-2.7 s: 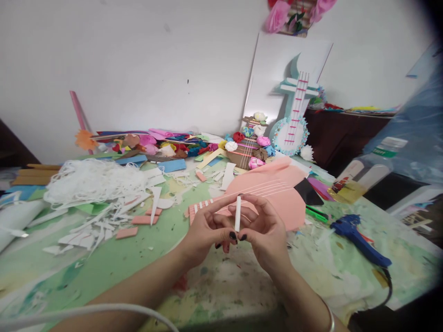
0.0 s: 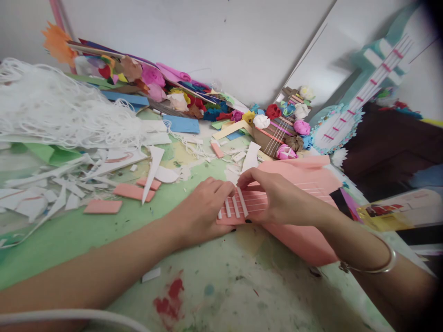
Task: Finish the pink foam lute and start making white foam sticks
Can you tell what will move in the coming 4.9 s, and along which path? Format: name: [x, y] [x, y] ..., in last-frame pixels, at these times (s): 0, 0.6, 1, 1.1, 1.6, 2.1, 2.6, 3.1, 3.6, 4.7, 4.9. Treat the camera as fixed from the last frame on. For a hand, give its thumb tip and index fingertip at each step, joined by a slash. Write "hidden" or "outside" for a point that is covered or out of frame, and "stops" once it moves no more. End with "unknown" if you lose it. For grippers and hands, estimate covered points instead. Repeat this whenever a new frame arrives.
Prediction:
pink foam lute: [294, 203] [294, 203] [295, 203] [295, 203] [295, 202] [298, 204] [314, 205] [318, 208] [320, 211] [318, 208] [317, 208]
left hand: [242, 222]/[238, 201] [240, 223]/[240, 200] [237, 223]/[246, 201] [238, 223]/[246, 202] [239, 223]/[243, 207] [237, 220]/[247, 205] [240, 220]/[249, 207] [239, 221]/[252, 204] [240, 222]/[253, 195] [240, 224]/[251, 199] [239, 223]/[250, 199]
right hand: [249, 217]/[240, 189] [248, 217]/[239, 190] [246, 217]/[239, 191] [246, 216]/[239, 191] [246, 216]/[239, 192] [261, 201]/[249, 191] [253, 210]/[247, 185] [251, 213]/[242, 188] [250, 221]/[247, 186] [254, 227]/[247, 227] [255, 225]/[246, 226]

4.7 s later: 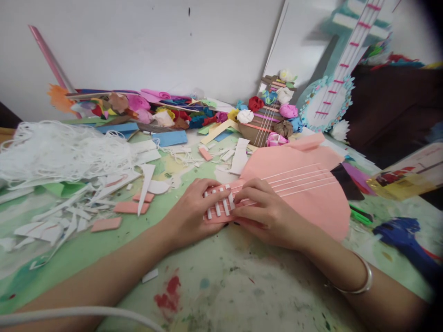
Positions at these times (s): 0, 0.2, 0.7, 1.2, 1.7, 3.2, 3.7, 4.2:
blue hot glue gun: [406, 242] [406, 242] [406, 242] [406, 242] [406, 242] hidden hidden [377, 182]
left hand: [228, 218]/[235, 193] [227, 218]/[234, 193] [223, 217]/[234, 189] [227, 223]/[233, 193] [229, 212]/[235, 197] [226, 218]/[240, 201] [224, 219]/[237, 206] [224, 219]/[237, 207]
right hand: [238, 218]/[233, 220] [239, 217]/[232, 219] [253, 211]/[241, 213] [246, 218]/[243, 229] [253, 220]/[250, 232] unknown

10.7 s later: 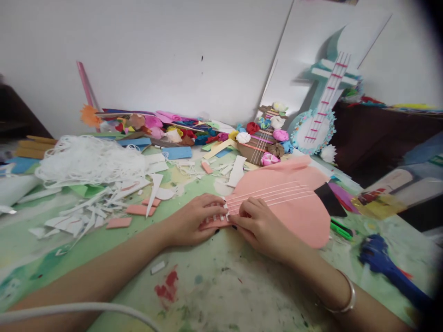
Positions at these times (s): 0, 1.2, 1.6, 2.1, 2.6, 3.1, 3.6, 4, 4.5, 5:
white foam stick: [226, 210] [226, 211] [226, 208] [224, 186] [229, 129] [227, 104] [248, 99] [250, 103] [227, 107] [230, 102]
pink foam lute: [276, 202] [278, 201] [281, 200] [275, 199] [269, 184] [243, 181] [250, 183] [231, 220] [219, 223] [225, 245]
left hand: [215, 226]/[230, 216] [216, 229]/[230, 218] [212, 223]/[226, 196] [206, 199]/[223, 161] [225, 121]/[253, 97] [208, 56]/[214, 85] [270, 74]/[250, 104] unknown
right hand: [235, 223]/[232, 224] [232, 231]/[234, 232] [258, 212]/[246, 202] [299, 180]/[307, 170] [306, 181]/[299, 181] [277, 211]/[268, 197] [276, 220]/[266, 205] [261, 256]/[247, 205] [259, 257]/[243, 222] [347, 93]/[325, 65]

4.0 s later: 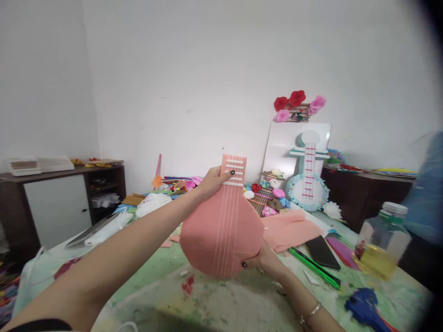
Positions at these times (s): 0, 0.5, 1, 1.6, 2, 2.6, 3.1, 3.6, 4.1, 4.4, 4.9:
white foam stick: [233, 184] [225, 185] [224, 185] [217, 185] [233, 205] [247, 238] [251, 243] [253, 249] [246, 258] stops
pink foam lute: [224, 231] [220, 231] [219, 234] [214, 231] [233, 286] [247, 325] [253, 321] [257, 326] outside outside outside
small pink foam rectangle: [166, 243] [166, 243] [166, 243] [166, 243] hidden hidden hidden [170, 237] [210, 226] [212, 224] [215, 226]
left hand: [238, 172]/[237, 174] [218, 196]/[221, 196] [216, 193]/[221, 196] [212, 206]/[207, 208] [220, 238]/[225, 235] [188, 228]/[190, 233] [173, 244]/[174, 232] [173, 237]/[171, 235] [212, 227]/[214, 227] [212, 223]/[218, 224] [215, 230]/[220, 224]
right hand: [243, 265]/[239, 235] [241, 264]/[236, 247] [255, 185]/[257, 172] [244, 188]/[246, 195] [257, 247]/[251, 247] [266, 276]/[258, 273] [271, 283]/[264, 274] [272, 290]/[266, 279] [268, 296]/[257, 291] stops

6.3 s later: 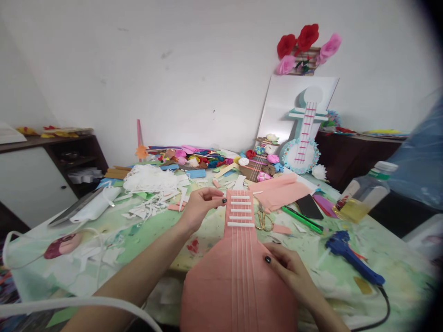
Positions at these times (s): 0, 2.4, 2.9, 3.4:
white foam stick: [240, 224] [237, 195] stops
pink foam lute: [240, 281] [244, 209] stops
blue hot glue gun: [347, 252] hidden [286, 212] [267, 216]
small pink foam rectangle: [219, 199] [222, 194] [224, 188] [226, 189]
left hand: [228, 201]/[224, 196] [226, 195]/[226, 194] [226, 187]/[227, 187] [228, 189]/[229, 188]

